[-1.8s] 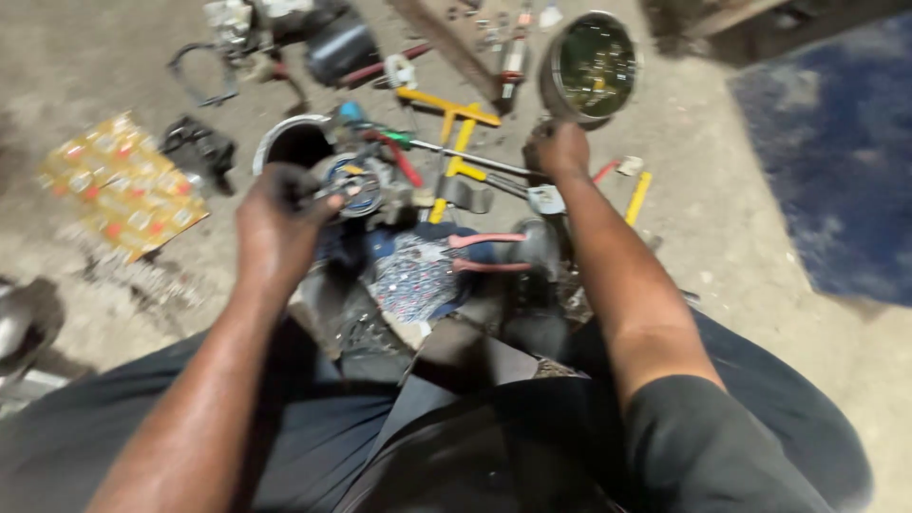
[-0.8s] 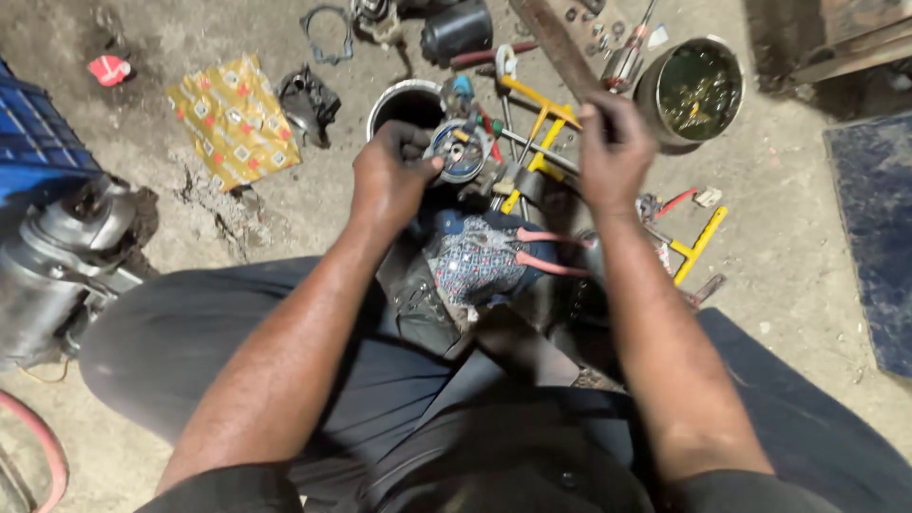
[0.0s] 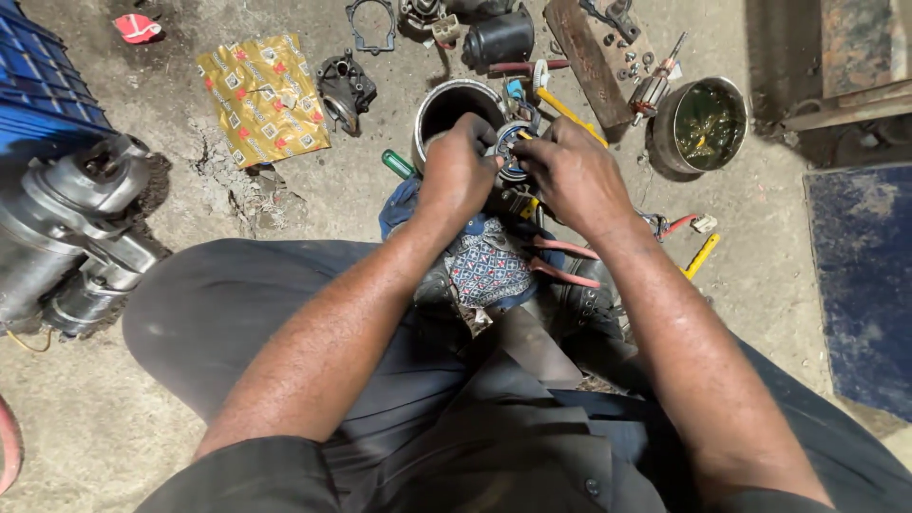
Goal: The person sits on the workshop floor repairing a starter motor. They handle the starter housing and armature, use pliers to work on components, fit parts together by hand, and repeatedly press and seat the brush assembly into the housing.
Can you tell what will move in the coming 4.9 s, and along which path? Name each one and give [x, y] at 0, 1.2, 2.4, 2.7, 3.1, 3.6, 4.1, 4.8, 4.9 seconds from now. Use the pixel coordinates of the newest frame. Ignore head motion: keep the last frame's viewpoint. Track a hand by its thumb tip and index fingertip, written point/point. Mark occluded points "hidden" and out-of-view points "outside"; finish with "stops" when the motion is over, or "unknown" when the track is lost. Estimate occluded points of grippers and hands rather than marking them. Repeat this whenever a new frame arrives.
left hand: [501, 158]/[488, 138] [502, 162]/[514, 153] [511, 173]/[515, 156] [514, 174]/[517, 157] [516, 170]/[516, 148] [521, 164]/[518, 150] [518, 164]/[504, 138] [515, 164]/[504, 140] [516, 163]/[507, 146]
right hand: [526, 167]/[522, 146] [525, 168]/[532, 159] [529, 171]/[535, 159] [527, 168]/[535, 158] [527, 167]/[533, 157] [534, 162]/[540, 154] stops

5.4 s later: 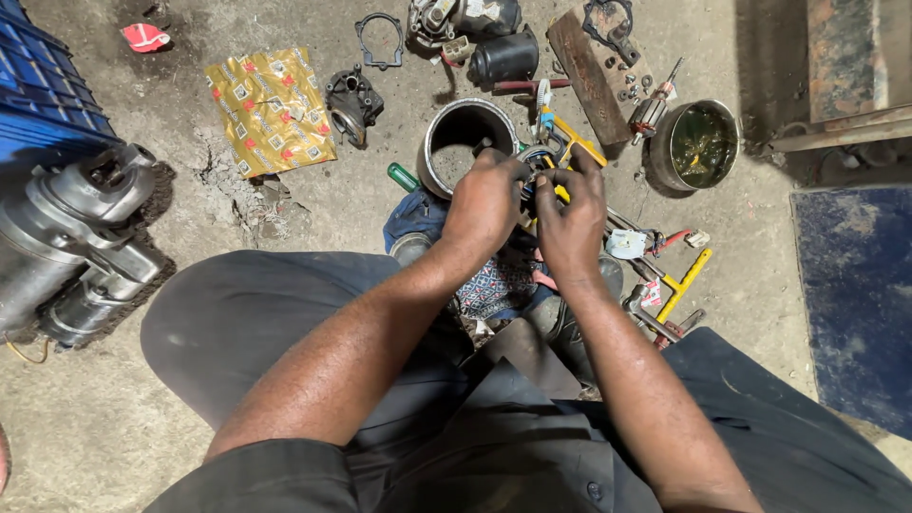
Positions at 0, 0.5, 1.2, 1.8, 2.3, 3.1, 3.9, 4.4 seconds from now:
left hand: [513, 186]/[524, 170] [524, 188]/[524, 175] [518, 185]/[522, 171] [515, 177]/[506, 153] stops
right hand: [544, 180]/[550, 175] [541, 182]/[545, 175] [536, 189]/[536, 170] [534, 191]/[538, 175] [529, 191]/[538, 172] [531, 191]/[533, 171] stops

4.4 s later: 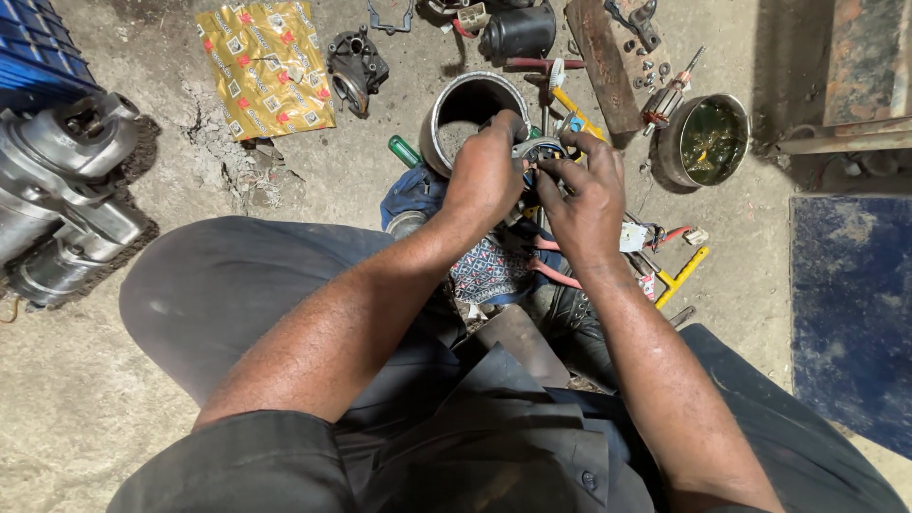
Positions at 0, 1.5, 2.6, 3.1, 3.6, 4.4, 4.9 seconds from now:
left hand: [517, 160]/[518, 131] [522, 159]/[519, 129] [520, 152]/[522, 126] [516, 155]/[515, 130] [429, 222]/[424, 213] [463, 237]/[461, 222] [455, 238]/[463, 222]
right hand: [542, 179]/[546, 162] [535, 181]/[540, 169] [524, 189]/[536, 159] [518, 198]/[535, 162] [518, 191]/[535, 157] [526, 185]/[540, 151] [529, 178]/[544, 143]

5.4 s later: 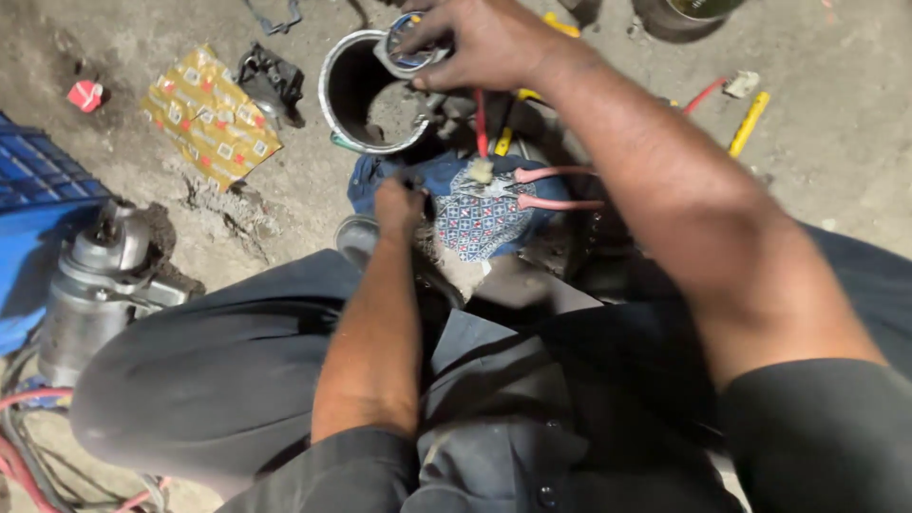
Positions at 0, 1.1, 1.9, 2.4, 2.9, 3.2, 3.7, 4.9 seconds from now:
round metal motor housing with brush assembly: [415, 43] [427, 63] [428, 57] [434, 58] [431, 63] stops
left hand: [427, 187]/[418, 179] [466, 174]/[462, 165] [472, 194]/[475, 191] [421, 125]/[421, 110] [402, 81]/[399, 74] [404, 80]/[400, 71] [408, 80]/[405, 72] [410, 90]/[405, 84]
right hand: [422, 89]/[398, 45] [441, 99]/[418, 65] [445, 102]/[421, 70] [446, 103]/[424, 67] [446, 104]/[424, 69] [444, 108]/[426, 75] stops

